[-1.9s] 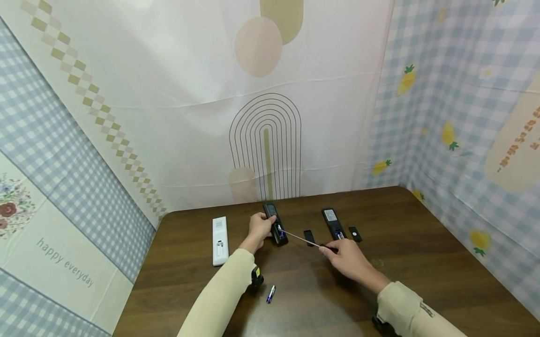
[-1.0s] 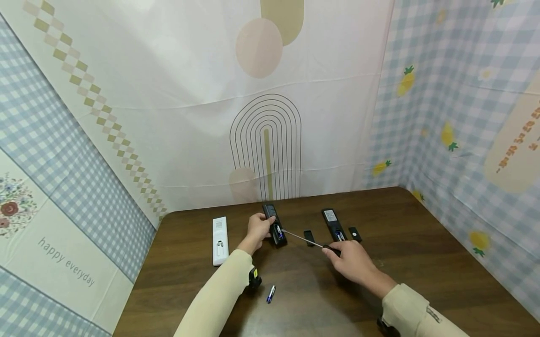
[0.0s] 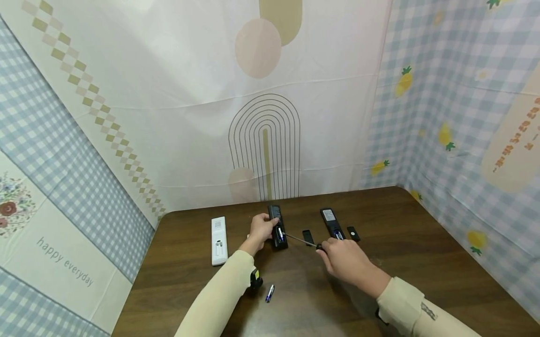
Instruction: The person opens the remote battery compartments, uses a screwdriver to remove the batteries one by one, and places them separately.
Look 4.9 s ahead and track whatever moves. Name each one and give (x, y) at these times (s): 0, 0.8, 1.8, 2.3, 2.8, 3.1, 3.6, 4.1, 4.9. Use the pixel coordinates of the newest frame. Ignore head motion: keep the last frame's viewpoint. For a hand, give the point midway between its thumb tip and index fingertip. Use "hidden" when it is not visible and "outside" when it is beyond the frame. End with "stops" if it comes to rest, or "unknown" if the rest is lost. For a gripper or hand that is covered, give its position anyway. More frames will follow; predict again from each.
long screwdriver with black handle: (312, 244) (315, 242) (315, 244) (315, 246) (317, 238) (323, 232) (327, 231) (329, 230) (341, 227)
black remote control: (278, 227) (277, 227) (276, 226) (276, 226) (277, 227) (282, 231) (286, 236) stops
blue and silver battery: (282, 233) (280, 231) (313, 238) stops
blue and silver battery: (278, 234) (278, 233) (277, 233) (277, 233) (312, 242) (334, 248) stops
left hand: (278, 219) (277, 218) (276, 217) (276, 218) (276, 218) (282, 222) (285, 227) (287, 231) (286, 233)
right hand: (323, 253) (328, 252) (325, 251) (324, 251) (329, 245) (335, 241) (340, 242) (342, 241) (355, 239)

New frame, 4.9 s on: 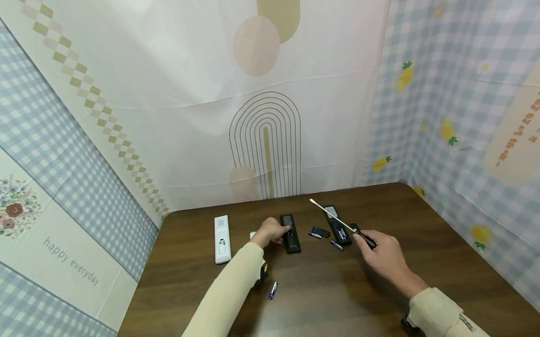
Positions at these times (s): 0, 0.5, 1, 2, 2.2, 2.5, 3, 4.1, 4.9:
long screwdriver with black handle: (343, 224) (349, 224) (360, 228) (384, 230) (385, 231) (385, 233) (383, 235) (377, 237) (375, 242)
black remote control with white label: (337, 226) (337, 226) (337, 226) (337, 226) (337, 226) (336, 225) (336, 224) (327, 212) (332, 209)
blue and silver battery: (343, 233) (343, 233) (343, 233) (343, 233) (343, 233) (342, 235) hidden (333, 226) (339, 222)
blue and silver battery: (340, 234) (340, 234) (340, 234) (340, 234) (340, 234) (340, 236) hidden (330, 227) (337, 223)
left hand: (289, 230) (288, 230) (286, 227) (329, 221) (336, 220) (339, 223) (340, 224) (331, 209) (335, 206)
right hand: (357, 235) (365, 238) (377, 242) (398, 242) (398, 243) (397, 244) (396, 245) (393, 249) (390, 255)

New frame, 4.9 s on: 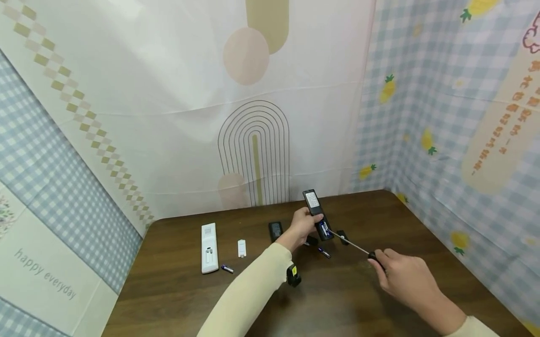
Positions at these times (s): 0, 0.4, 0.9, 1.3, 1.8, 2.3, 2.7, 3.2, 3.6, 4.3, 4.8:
blue and silver battery: (324, 252) (324, 252) (324, 252) (324, 252) (311, 262) (301, 276) (293, 287) (286, 295) (283, 301) stops
blue and silver battery: (326, 228) (327, 227) (326, 230) (324, 230) (364, 265) stops
right hand: (374, 260) (371, 259) (370, 255) (367, 250) (366, 246) (369, 246) (368, 246) (369, 246) (370, 247) (372, 255) (369, 252)

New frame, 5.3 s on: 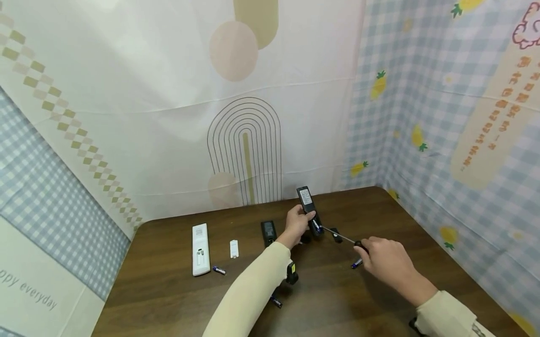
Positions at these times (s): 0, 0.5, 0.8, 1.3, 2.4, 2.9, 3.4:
black remote control with white label: (310, 212) (310, 211) (310, 211) (309, 211) (314, 223) (315, 227) (315, 229)
blue and silver battery: (316, 226) (315, 224) (315, 225) (329, 258) (333, 266) stops
left hand: (314, 210) (314, 208) (315, 209) (314, 209) (314, 218) (315, 226) (314, 229)

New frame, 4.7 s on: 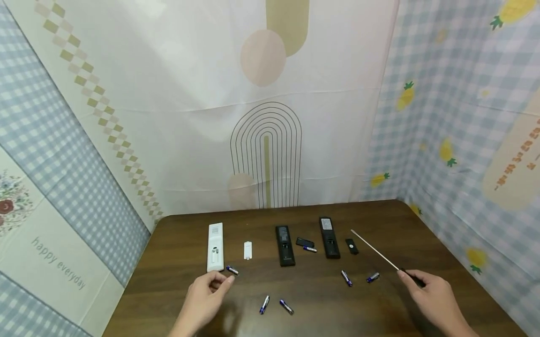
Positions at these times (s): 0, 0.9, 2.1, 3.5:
long screwdriver with black handle: (389, 262) (390, 268) (386, 254) (386, 230)
left hand: (235, 279) (236, 295) (232, 296) (229, 298)
right hand: (402, 271) (404, 278) (394, 265) (393, 241)

